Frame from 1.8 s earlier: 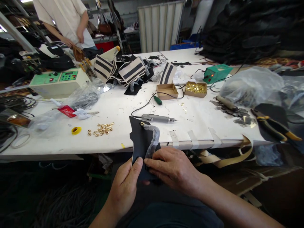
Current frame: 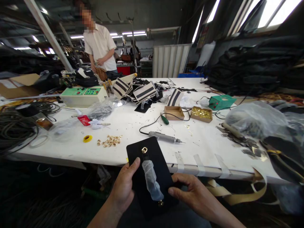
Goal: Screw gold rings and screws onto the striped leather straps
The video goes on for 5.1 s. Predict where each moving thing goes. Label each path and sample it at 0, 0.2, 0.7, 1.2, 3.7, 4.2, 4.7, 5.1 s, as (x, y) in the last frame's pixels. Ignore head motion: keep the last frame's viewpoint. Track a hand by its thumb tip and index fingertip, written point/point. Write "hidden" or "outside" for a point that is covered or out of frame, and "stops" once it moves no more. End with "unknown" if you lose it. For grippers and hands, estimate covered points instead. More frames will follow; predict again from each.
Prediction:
black and striped leather panel with wrapped handle: (151, 176) (151, 174) (151, 175) (153, 189) (145, 92) stops
black and striped leather panel with wrapped handle: (175, 98) (175, 98) (175, 98) (175, 98) (175, 98) (174, 92) (146, 112) (117, 173)
left hand: (139, 157)/(141, 150) (148, 163)/(151, 160) (148, 170)/(152, 163) (151, 174)/(157, 172) unknown
right hand: (170, 188)/(170, 190) (173, 166)/(173, 162) (154, 164)/(155, 165) (157, 168)/(155, 174) (145, 103)/(149, 101) (169, 92)/(171, 92) (148, 107)/(148, 104) (127, 157)/(127, 156)

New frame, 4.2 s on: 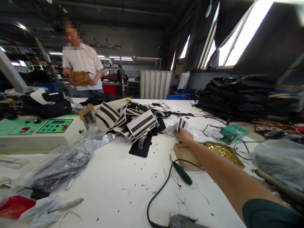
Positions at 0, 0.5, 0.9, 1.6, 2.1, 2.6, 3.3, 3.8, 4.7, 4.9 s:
black and striped leather panel with wrapped handle: (181, 125) (166, 207) hidden hidden hidden hidden hidden hidden hidden hidden
right hand: (177, 126)/(179, 125) (182, 206)/(172, 182) unknown

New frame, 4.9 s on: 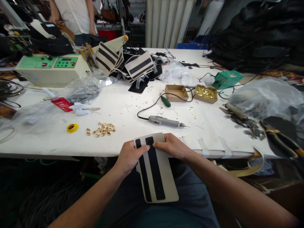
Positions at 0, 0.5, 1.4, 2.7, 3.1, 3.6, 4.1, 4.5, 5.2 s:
black and striped leather panel with wrapped handle: (156, 168) (153, 169) (152, 168) (153, 149) (154, 152) (153, 156) (150, 168) (150, 171) (150, 172)
small gold screw with washer: hidden hidden hidden hidden hidden hidden (196, 111) (187, 113) (150, 141)
left hand: (150, 146)/(149, 146) (150, 143)/(150, 141) (150, 141)/(148, 130) (151, 147)/(150, 141) (152, 146)/(150, 140) stops
right hand: (154, 145)/(158, 149) (154, 141)/(155, 142) (157, 142)/(154, 142) (201, 113)/(199, 113) (199, 113)/(199, 113) (199, 112)/(199, 113) (197, 110)/(198, 112) (187, 114)/(188, 116) (151, 141)/(150, 143)

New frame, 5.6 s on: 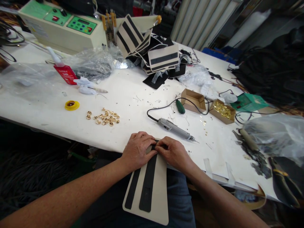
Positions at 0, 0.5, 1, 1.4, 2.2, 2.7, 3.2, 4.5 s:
grey electric screwdriver: (175, 129) (175, 129) (174, 130) (177, 122) (193, 132) (188, 134) (185, 133) (182, 136)
right hand: (158, 147)/(157, 149) (157, 147)/(158, 148) (172, 136)/(172, 131) (180, 130)/(176, 127) (167, 135)/(171, 140) (161, 138)/(165, 141) (159, 136)/(162, 142) (157, 141)/(162, 144)

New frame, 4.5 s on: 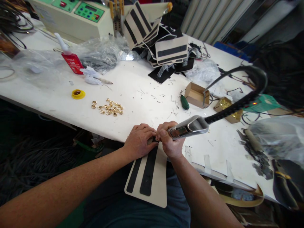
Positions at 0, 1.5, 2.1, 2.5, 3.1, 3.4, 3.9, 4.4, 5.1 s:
black and striped leather panel with wrapped handle: (148, 172) (150, 173) (152, 168) (154, 168) (156, 165) (159, 158) (160, 156) (162, 156) (162, 166)
grey electric screwdriver: (185, 129) (166, 138) (194, 123) (173, 124) (178, 127) stops
gold ring fitting: hidden hidden hidden hidden hidden (161, 139) (162, 140) (162, 143) (167, 148)
left hand: (156, 141)/(157, 137) (156, 140)/(157, 136) (156, 143)/(158, 137) (157, 143)/(157, 128) (155, 140)/(156, 117) (156, 141)/(155, 135) (158, 142)/(160, 142) (156, 146)/(162, 147) (161, 151)/(166, 153)
right hand: (159, 131)/(164, 134) (144, 141)/(153, 139) (173, 127)/(170, 133) (175, 128)/(178, 121) (161, 140)/(165, 138) (165, 141)/(165, 142) (167, 145)/(165, 145) (175, 139)/(167, 139) (170, 148)/(168, 151)

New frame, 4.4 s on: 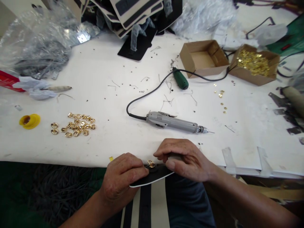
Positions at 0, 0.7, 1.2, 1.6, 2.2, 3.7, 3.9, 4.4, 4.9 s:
black and striped leather panel with wrapped handle: (147, 201) (149, 222) (151, 225) (150, 224) (149, 224) (140, 198) (138, 198) (142, 193) (141, 193)
grey electric screwdriver: (175, 123) (175, 123) (175, 123) (175, 123) (175, 123) (175, 123) (175, 123) (175, 123) (167, 120)
gold ring fitting: (151, 164) (157, 177) (159, 181) (157, 177) (156, 176) hidden hidden hidden hidden
left hand: (144, 171)/(150, 174) (149, 182)/(156, 189) (150, 185)/(158, 191) (150, 184)/(156, 187) (150, 182)/(156, 185) (143, 156)/(145, 146) (144, 157)/(147, 151) (145, 157)/(147, 148) (146, 157)/(149, 148)
right hand: (166, 164)/(155, 160) (161, 179)/(160, 180) (163, 185)/(161, 182) (161, 179)/(159, 183) (165, 203)/(157, 184) (149, 158)/(155, 158) (149, 155)/(155, 157) (150, 151)/(147, 138) (167, 129)/(167, 119)

